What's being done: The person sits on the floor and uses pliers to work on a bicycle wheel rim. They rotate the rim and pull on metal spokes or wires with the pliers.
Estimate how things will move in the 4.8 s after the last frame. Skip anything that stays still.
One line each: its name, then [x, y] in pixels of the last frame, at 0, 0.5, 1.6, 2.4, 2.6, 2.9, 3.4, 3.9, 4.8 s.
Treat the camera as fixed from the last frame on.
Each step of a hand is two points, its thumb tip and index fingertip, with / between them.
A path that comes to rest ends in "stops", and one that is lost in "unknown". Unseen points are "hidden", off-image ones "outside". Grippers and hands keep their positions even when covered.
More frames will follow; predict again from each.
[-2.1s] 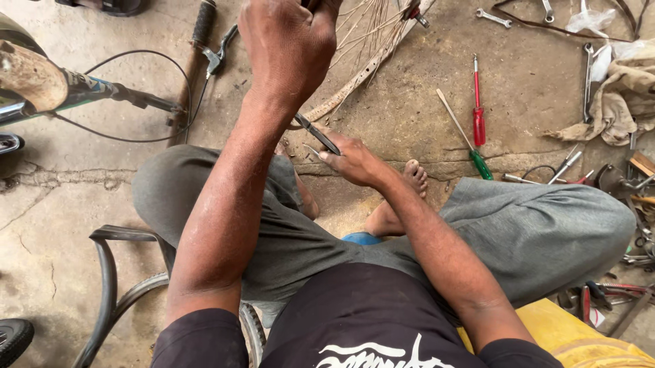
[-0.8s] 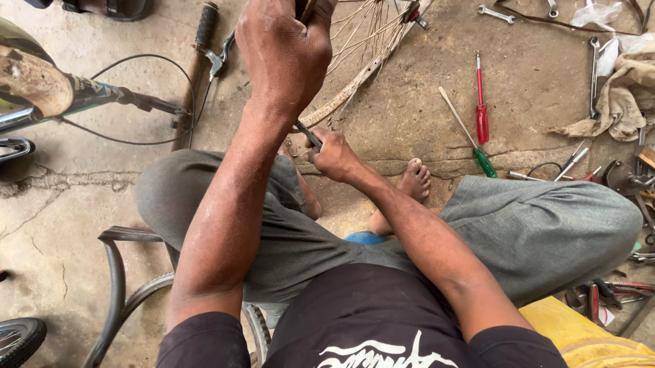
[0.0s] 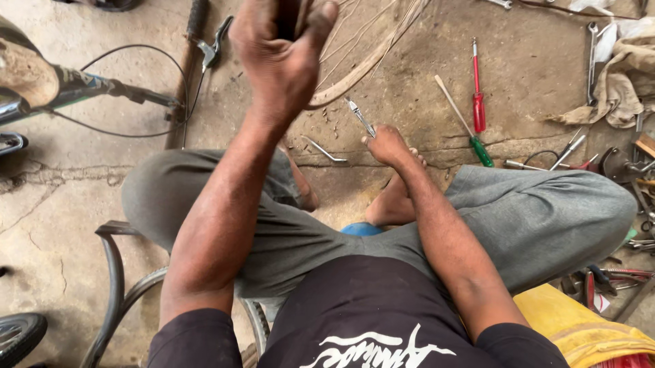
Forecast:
rusty spoked bicycle wheel: [353, 22] [357, 25] [320, 20] outside outside outside outside [365, 18] [354, 20]
metal pliers: [364, 122] [357, 131] [348, 136] [401, 76] [435, 61] [486, 37] outside [341, 127] [336, 120]
left hand: [330, 12]/[301, 29] outside/[333, 10] outside outside outside/[333, 3] [354, 15]/[340, 1] [354, 16]/[341, 14] outside outside/[320, 2]
right hand: [364, 144]/[372, 142] [361, 143]/[364, 150] [354, 147]/[356, 140] [388, 94]/[390, 94] outside unknown

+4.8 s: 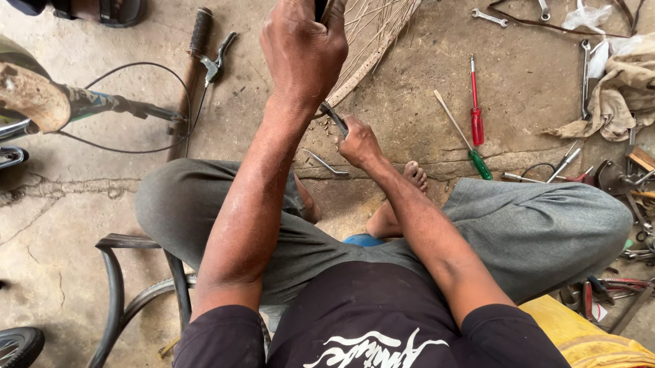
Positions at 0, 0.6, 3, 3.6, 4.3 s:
rusty spoked bicycle wheel: [363, 26] [349, 41] [355, 43] [363, 38] [367, 41]
metal pliers: [338, 121] [364, 156] [337, 129] [331, 126] [332, 122]
left hand: outside/[328, 6] [318, 5]/[312, 26] [324, 4]/[317, 24] [339, 9]/[326, 33] [333, 9]/[328, 36]
right hand: [339, 135]/[344, 129] [366, 169]/[377, 166] [342, 149]/[340, 120] [328, 137]/[327, 109] [328, 135]/[327, 117]

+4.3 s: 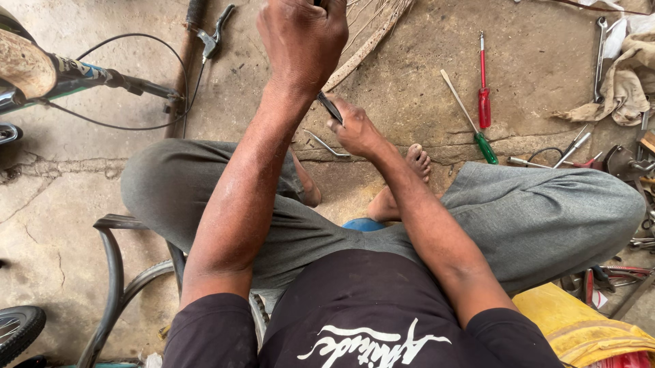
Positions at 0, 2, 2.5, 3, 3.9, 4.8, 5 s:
rusty spoked bicycle wheel: [366, 18] hidden [349, 14] [340, 19] [332, 25] [370, 4] [367, 9]
metal pliers: [332, 108] [304, 106] [306, 121] [309, 117] [304, 124] [311, 109] [319, 106]
right hand: [328, 122]/[327, 103] [299, 119]/[299, 97] [324, 139]/[322, 131] [314, 139]/[313, 122] [308, 145]/[301, 127] [315, 124]/[323, 122] [345, 115]/[344, 120]

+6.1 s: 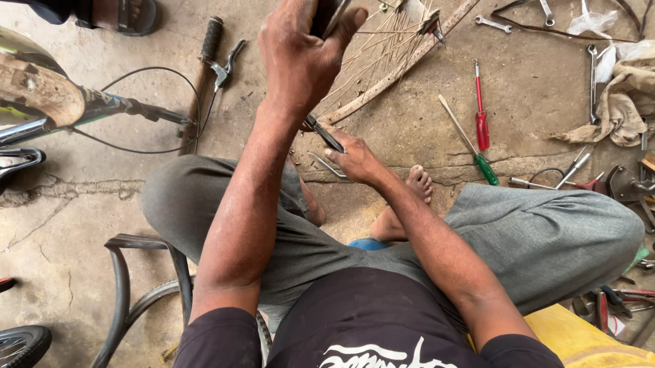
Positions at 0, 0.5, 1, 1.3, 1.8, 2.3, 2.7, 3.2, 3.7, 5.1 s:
rusty spoked bicycle wheel: [384, 36] [384, 35] [386, 37] [390, 34] [393, 35] [396, 37] [377, 43] [376, 45] [379, 41] [401, 35]
metal pliers: [325, 136] [324, 132] [325, 132] [322, 134] [336, 128] [342, 133] [350, 156] [333, 130] [328, 129] [352, 150]
left hand: [363, 16]/[337, 14] [368, 21]/[339, 15] [367, 22]/[340, 16] [370, 27]/[332, 31] [343, 30]/[318, 47] [353, 24]/[327, 37] [336, 25]/[308, 36] [331, 2]/[307, 31] [343, 6]/[318, 25] [360, 58]/[325, 54]
right hand: [327, 152]/[325, 124] [321, 150]/[323, 139] [320, 152]/[330, 145] [327, 146]/[331, 134] [350, 143]/[347, 135] [357, 148]/[359, 150] [355, 168]/[348, 164] [335, 148]/[338, 127] [329, 146]/[330, 126] [356, 168]/[366, 166]

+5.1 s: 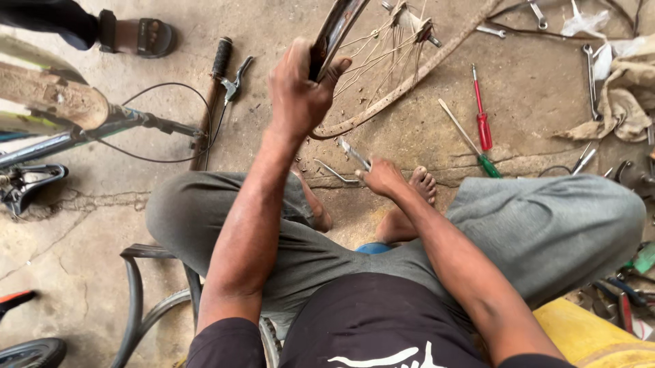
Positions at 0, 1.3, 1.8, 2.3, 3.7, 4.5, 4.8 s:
rusty spoked bicycle wheel: [389, 41] [363, 49] [370, 48] [358, 49] [370, 50] stops
metal pliers: [357, 156] [319, 148] [324, 147] [325, 158] [344, 175] [315, 142] [309, 136]
left hand: [354, 63]/[323, 62] [333, 27]/[313, 15] [334, 35]/[307, 25] [332, 32]/[309, 28] [354, 49]/[325, 41] [332, 46]/[316, 43] [329, 45]/[313, 42]
right hand: [361, 173]/[371, 171] [319, 170]/[320, 159] [345, 160]/[343, 160] [329, 177]/[329, 156] [343, 189]/[358, 190] [313, 159]/[311, 149] [304, 148]/[303, 139]

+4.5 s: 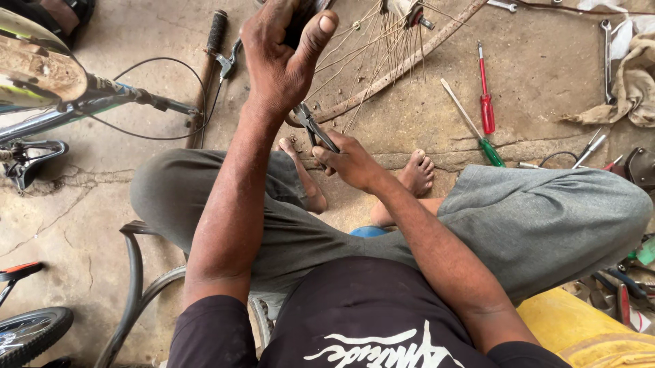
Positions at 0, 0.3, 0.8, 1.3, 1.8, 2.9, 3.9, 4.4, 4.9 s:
rusty spoked bicycle wheel: [374, 36] [372, 33] [372, 39] [390, 45] [380, 51] [342, 53] [342, 52] [347, 46] [347, 47]
metal pliers: [316, 131] [310, 124] [307, 130] [316, 135] [328, 150] [286, 136] [305, 169] [281, 112] [278, 109]
left hand: [330, 27]/[314, 23] [326, 26]/[310, 21] [328, 30]/[316, 17] [336, 41]/[314, 39] [345, 15]/[331, 27] [275, 24]/[278, 32] [263, 23]/[270, 35] [248, 25]/[260, 37] [244, 26]/[256, 42]
right hand: [314, 149]/[313, 138] [305, 138]/[304, 127] [292, 152]/[297, 147] [313, 158]/[322, 153] [332, 172]/[339, 169] [280, 156]/[283, 140] [307, 184]/[308, 167] [281, 132]/[279, 123] [274, 129]/[267, 109]

